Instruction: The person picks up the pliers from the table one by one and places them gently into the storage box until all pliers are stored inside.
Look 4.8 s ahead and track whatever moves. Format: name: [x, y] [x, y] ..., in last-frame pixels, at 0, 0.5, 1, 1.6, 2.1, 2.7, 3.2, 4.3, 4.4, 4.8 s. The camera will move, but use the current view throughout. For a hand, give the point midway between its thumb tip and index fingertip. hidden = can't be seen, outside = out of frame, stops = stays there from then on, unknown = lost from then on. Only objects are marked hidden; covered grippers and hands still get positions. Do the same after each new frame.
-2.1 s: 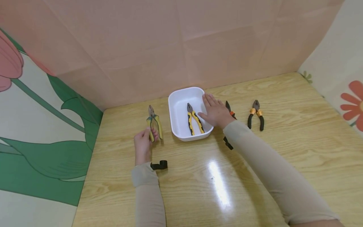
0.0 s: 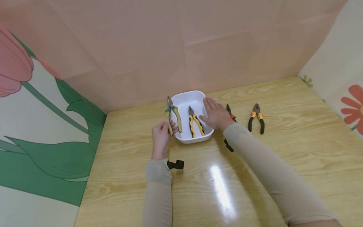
yellow and green pliers: [172, 112] [177, 109] [179, 111] [181, 112] [183, 114] [184, 115] stops
left hand: [177, 120] [182, 118] [185, 118] [186, 119] [188, 120] [188, 122] stops

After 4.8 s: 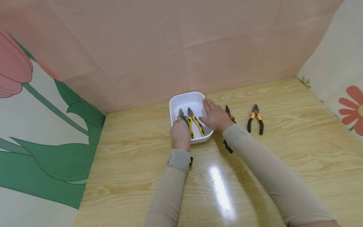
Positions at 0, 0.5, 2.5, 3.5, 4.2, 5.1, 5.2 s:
left hand: [188, 125] [188, 125] [194, 120] [184, 113] stops

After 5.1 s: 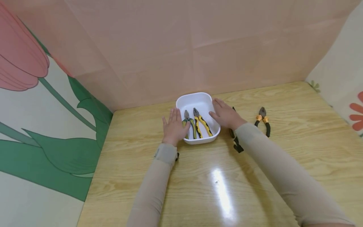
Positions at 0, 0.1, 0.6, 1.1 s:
right hand: [218, 106] [220, 105] [226, 106] unknown

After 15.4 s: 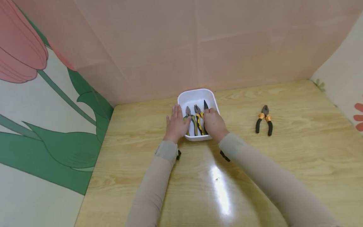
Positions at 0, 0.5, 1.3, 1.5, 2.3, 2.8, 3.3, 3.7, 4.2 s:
red and black long-nose pliers: [206, 109] [207, 111] [207, 111] [207, 112] [207, 115] stops
right hand: [214, 116] [213, 118] [212, 115] [211, 115] [210, 117] [209, 121] [214, 118] [221, 114] [232, 109]

